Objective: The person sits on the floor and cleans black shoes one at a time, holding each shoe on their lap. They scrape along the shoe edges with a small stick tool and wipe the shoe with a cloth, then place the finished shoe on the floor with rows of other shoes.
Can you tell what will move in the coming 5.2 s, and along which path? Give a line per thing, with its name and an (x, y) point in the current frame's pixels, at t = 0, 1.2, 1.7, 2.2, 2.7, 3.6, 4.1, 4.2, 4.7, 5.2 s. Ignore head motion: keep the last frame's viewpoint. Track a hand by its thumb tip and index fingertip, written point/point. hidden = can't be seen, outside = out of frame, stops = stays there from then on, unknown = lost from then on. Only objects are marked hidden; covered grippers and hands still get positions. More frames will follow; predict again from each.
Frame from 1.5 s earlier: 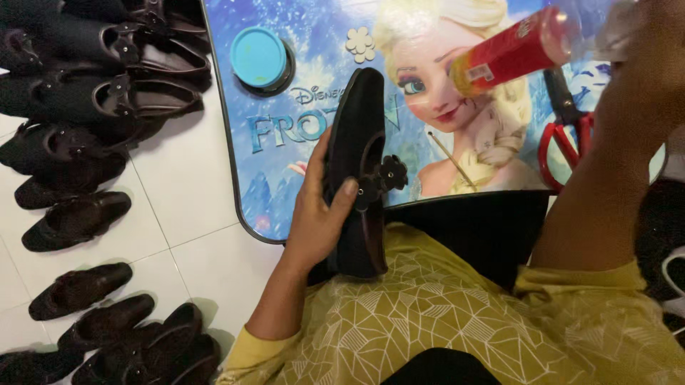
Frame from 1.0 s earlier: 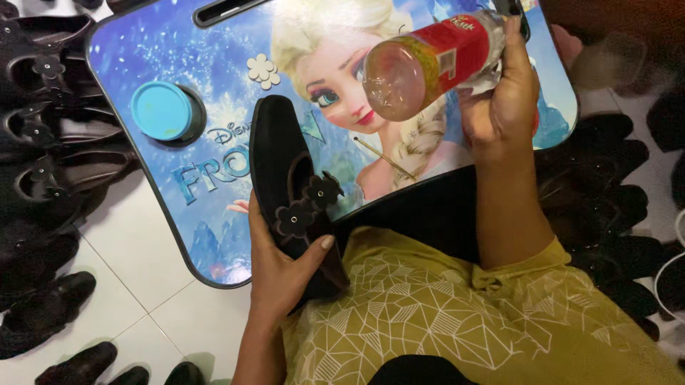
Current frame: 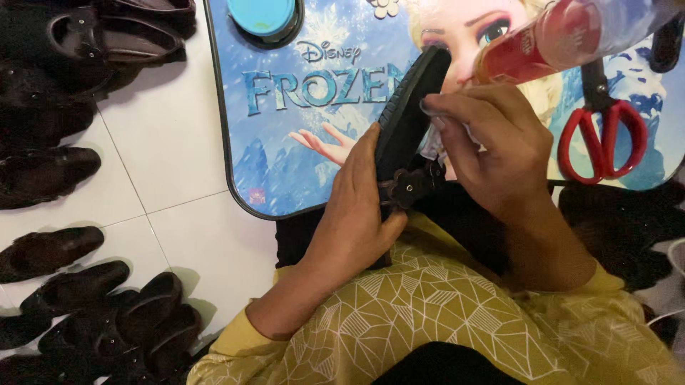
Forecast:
black shoe with flower strap: (407, 155) (407, 154) (396, 153) (395, 160) (405, 163) (388, 162) stops
small white-grey cloth: (432, 137) (431, 138) (448, 138) (431, 136) (425, 132) (391, 137) (385, 137) (385, 137) (387, 135) (390, 134)
left hand: (400, 215)/(368, 128) (397, 214)/(369, 128) (407, 213)/(351, 117) (376, 148)/(363, 96) (382, 174)/(359, 143) (344, 146)/(337, 134) (343, 145)/(333, 142) (343, 148)/(332, 148) (347, 143)/(336, 138) (345, 141)/(339, 127)
right hand: (439, 115)/(433, 97) (439, 132)/(433, 117) (449, 127)/(444, 122) (442, 126)/(437, 118) (436, 126)/(427, 119) (398, 136)/(391, 129) (389, 137)/(382, 131) (388, 138)/(382, 129) (395, 134)/(387, 128) (398, 132)/(390, 126)

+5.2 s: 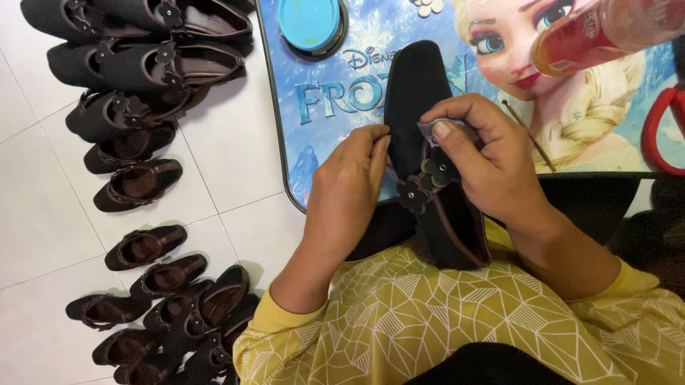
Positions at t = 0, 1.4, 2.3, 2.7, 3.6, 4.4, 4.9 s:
black shoe with flower strap: (432, 156) (436, 156) (450, 155) (470, 151) (475, 144) (440, 150) (423, 143)
small white-grey cloth: (431, 130) (442, 129) (476, 133) (493, 135) (503, 116) (535, 119) (521, 163)
left hand: (387, 140)/(380, 128) (388, 136)/(380, 132) (453, 152)/(416, 89) (466, 151)/(440, 97) (473, 150)/(444, 96) (422, 146)/(394, 105) (355, 198)/(361, 228)
right hand: (439, 128)/(431, 122) (450, 128)/(442, 122) (450, 124)/(444, 106) (508, 127)/(497, 112) (515, 118)/(512, 104) (538, 111)/(534, 95) (518, 143)/(524, 122)

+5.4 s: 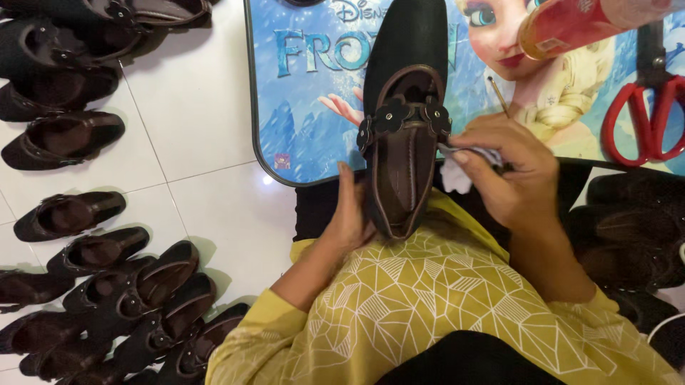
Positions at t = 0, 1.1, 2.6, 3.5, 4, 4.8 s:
black shoe with flower strap: (405, 115) (403, 128) (169, 157) (88, 188) (98, 236) (107, 249)
small white-grey cloth: (462, 167) (472, 186) (444, 105) (415, 72) (422, 80) (444, 64)
left hand: (341, 164)/(401, 163) (336, 147)/(427, 167) (183, 182)/(213, 175) (145, 190)/(121, 196) (133, 209)/(131, 219) (107, 124)/(91, 141)
right hand: (456, 155)/(457, 139) (475, 178)/(474, 169) (454, 78)/(450, 65) (421, 49)/(409, 39) (429, 57)/(418, 43) (451, 38)/(446, 46)

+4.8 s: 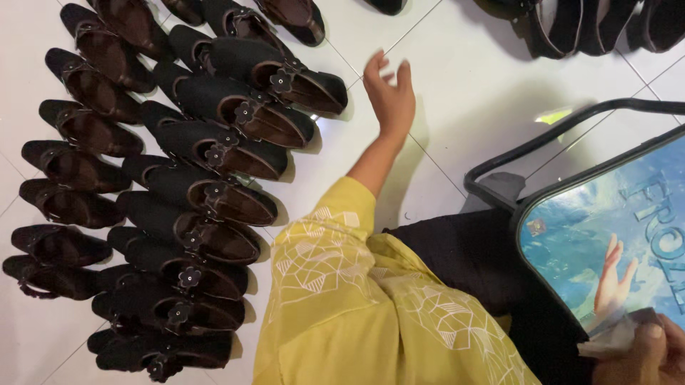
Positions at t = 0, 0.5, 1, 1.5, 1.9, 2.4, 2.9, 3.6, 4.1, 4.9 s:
black shoe with flower strap: (385, 5) (385, 5) (403, 76) (676, 378) (664, 380) (635, 340) (639, 344) (630, 351) (619, 349) (592, 326)
small white-grey cloth: (615, 335) (606, 334) (580, 346) outside outside (623, 347) (623, 349) (676, 373) outside outside
left hand: (408, 59)/(378, 45) outside (399, 83)/(387, 78) outside (527, 380)/(574, 316) (506, 341)/(548, 285) (513, 334)/(554, 289) (505, 344)/(549, 301) (500, 341)/(541, 301) (483, 323)/(526, 285)
right hand: (650, 339)/(630, 329) (639, 332)/(640, 325) (611, 343)/(617, 341) outside outside (571, 338)/(564, 329) (605, 359)/(587, 342) outside outside outside

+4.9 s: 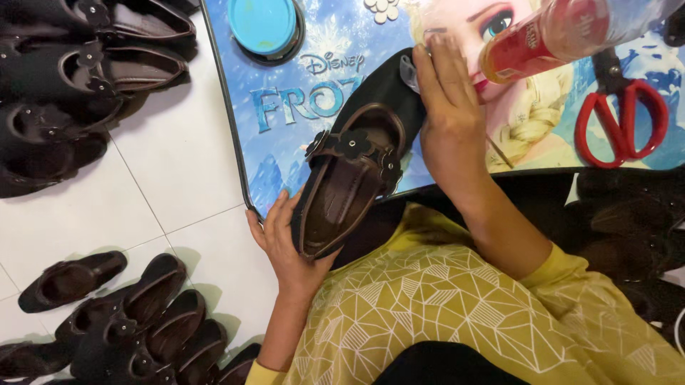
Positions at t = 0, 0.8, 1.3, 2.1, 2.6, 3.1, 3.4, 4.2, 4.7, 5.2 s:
black shoe with flower strap: (359, 150) (347, 141) (347, 133) (357, 141) (358, 119) (373, 126) (363, 132) (360, 138) stops
small white-grey cloth: (409, 73) (366, 102) (327, 183) (354, 221) (310, 160) (328, 193) (340, 215) (449, 200) (492, 147) (492, 147)
thin wooden stick tool: (499, 152) (499, 152) (499, 152) (499, 152) (499, 152) (499, 152) (499, 152) (499, 152) (447, 152) (380, 223)
left hand: (342, 233)/(294, 201) (298, 217)/(293, 196) (308, 208)/(326, 192) (324, 227)/(316, 195) (348, 238)/(343, 192) (350, 235)/(351, 195) (343, 236)/(340, 197) (341, 239)/(332, 194) (375, 238)/(326, 195) (376, 237)/(326, 195)
right hand: (444, 105)/(421, 55) (424, 103)/(408, 74) (378, 171)/(359, 160) (409, 167)/(405, 152) (375, 121)/(356, 104) unknown

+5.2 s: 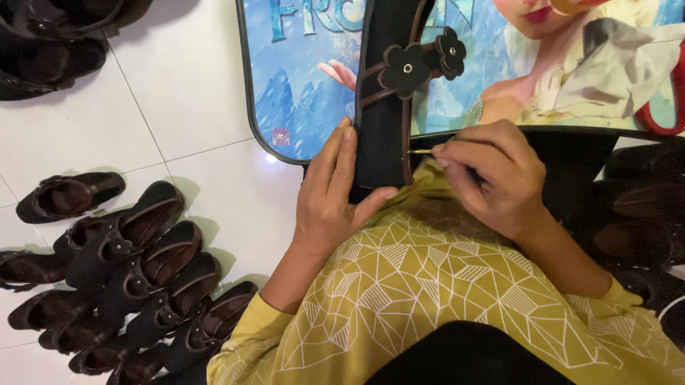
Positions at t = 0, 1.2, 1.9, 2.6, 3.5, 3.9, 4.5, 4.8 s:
black shoe with flower strap: (393, 70) (393, 68) (395, 63) (405, 52) stops
thin wooden stick tool: (430, 152) (405, 153) (380, 135) (360, 103) (368, 90) (403, 76) (377, 149) (385, 155)
left hand: (395, 189)/(347, 129) (398, 189)/(346, 126) (403, 188)/(325, 122) (407, 186)/(332, 113) (409, 185)/(340, 112) stops
right hand: (446, 154)/(445, 147) (427, 160)/(427, 144) (432, 139)/(434, 122) (436, 114)/(430, 103) (435, 124)/(433, 112) (457, 94)/(459, 88) (439, 134)/(435, 120) (412, 186)/(415, 120)

